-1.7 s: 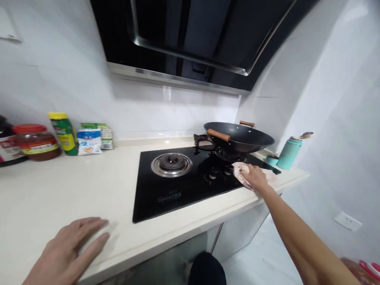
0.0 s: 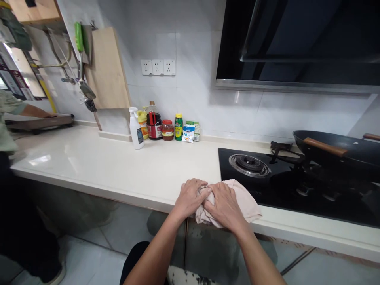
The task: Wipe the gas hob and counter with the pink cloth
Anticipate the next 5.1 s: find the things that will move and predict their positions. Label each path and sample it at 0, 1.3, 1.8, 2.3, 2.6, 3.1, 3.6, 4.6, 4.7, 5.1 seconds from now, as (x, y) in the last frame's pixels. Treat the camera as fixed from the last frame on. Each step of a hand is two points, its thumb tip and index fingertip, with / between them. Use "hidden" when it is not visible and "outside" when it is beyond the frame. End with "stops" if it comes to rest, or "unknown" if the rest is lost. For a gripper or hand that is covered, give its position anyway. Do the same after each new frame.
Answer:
pink cloth with purple band: (229, 203) hidden (219, 212) (240, 181) (244, 190) (213, 189) (206, 193) (232, 217) (216, 215) (142, 194)
left hand: (208, 190)/(208, 186) (205, 187)/(206, 184) (199, 182)/(202, 180) (197, 179)/(200, 178) (202, 184)/(203, 181) (201, 183)/(202, 175) (210, 195)/(205, 177) (232, 230)/(240, 215) (215, 225)/(221, 212) (138, 203)/(139, 189)

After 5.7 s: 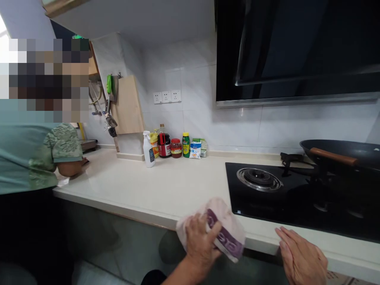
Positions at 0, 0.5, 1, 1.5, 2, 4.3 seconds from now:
pink cloth with purple band: (214, 230) (221, 236) (150, 209) (210, 220) (211, 216) (207, 171)
left hand: (225, 247)/(220, 225) (220, 243)/(225, 234) (147, 215)/(147, 201) (230, 237)/(222, 207) (225, 218)/(223, 201) (214, 171)/(210, 166)

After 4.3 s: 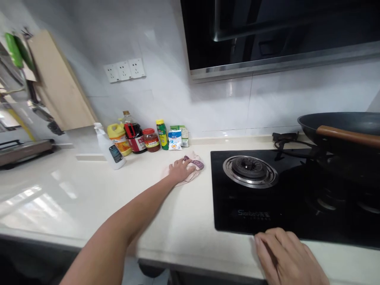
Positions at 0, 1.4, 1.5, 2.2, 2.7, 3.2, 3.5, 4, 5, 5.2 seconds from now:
pink cloth with purple band: (187, 168) (210, 177) (218, 171) (218, 171) (245, 241) (344, 243) (339, 247) (247, 227) (195, 253) (225, 254)
left hand: (195, 167)/(191, 160) (221, 172)/(219, 164) (230, 169)/(226, 161) (232, 167)/(228, 163) (282, 256)/(275, 229) outside outside (272, 241)/(264, 213) (216, 255)/(216, 229) (250, 282)/(243, 243)

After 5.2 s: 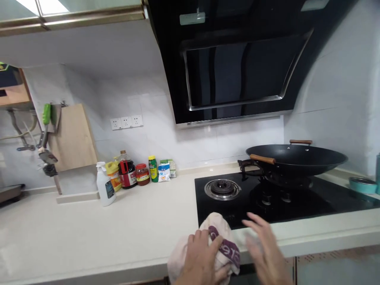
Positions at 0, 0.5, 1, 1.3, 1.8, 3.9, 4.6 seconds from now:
pink cloth with purple band: (209, 249) (214, 250) (290, 237) (321, 228) (251, 243) (216, 179) (199, 197)
left hand: (226, 263)/(221, 238) (182, 243)/(187, 231) (163, 235)/(162, 229) (163, 236)/(162, 229) (164, 236)/(164, 230) (218, 234)/(220, 219) (217, 234)/(217, 219)
right hand: (247, 242)/(244, 225) (204, 257)/(203, 240) (279, 215)/(282, 219) (310, 204)/(319, 207) (240, 221)/(243, 220) (209, 179)/(210, 176) (197, 200)/(197, 194)

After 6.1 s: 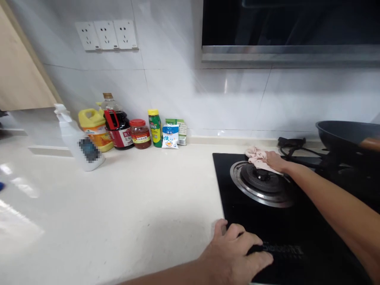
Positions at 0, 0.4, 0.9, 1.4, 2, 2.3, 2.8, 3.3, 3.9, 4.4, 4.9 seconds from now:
pink cloth with purple band: (260, 160) (287, 173) (290, 211) (238, 195) (220, 158) (199, 162) (196, 213) (216, 193) (214, 171) (280, 234) (258, 218)
left hand: outside/(273, 259) outside/(275, 260) outside/(276, 264) outside/(258, 251) outside/(260, 257) outside/(260, 260) outside (265, 266)/(270, 272) (237, 223)/(240, 211) (235, 213)/(240, 207) (245, 221)/(245, 209)
right hand: (259, 158)/(259, 157) (284, 174)/(289, 168) (283, 209)/(290, 205) (233, 199)/(235, 187) (212, 155)/(221, 150) (190, 163)/(197, 155) (202, 224)/(196, 211) (213, 196)/(214, 179) (209, 174)/(214, 162) (278, 237)/(270, 205) (244, 222)/(249, 199)

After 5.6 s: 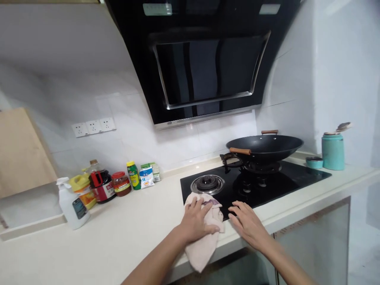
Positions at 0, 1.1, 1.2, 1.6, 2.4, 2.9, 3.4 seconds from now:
pink cloth with purple band: (203, 228) (196, 235) (192, 237) (156, 262) (179, 254) (153, 269) (82, 282)
left hand: (220, 232)/(211, 203) (208, 233)/(205, 214) (202, 237)/(201, 218) (162, 256)/(166, 236) (195, 257)/(187, 232) (163, 269)/(159, 245) (101, 255)/(89, 248)
right hand: (230, 215)/(227, 211) (232, 210)/(231, 212) (232, 210)/(231, 212) (233, 212)/(230, 212) (236, 224)/(232, 212) (238, 228)/(234, 215) (239, 228)/(235, 216)

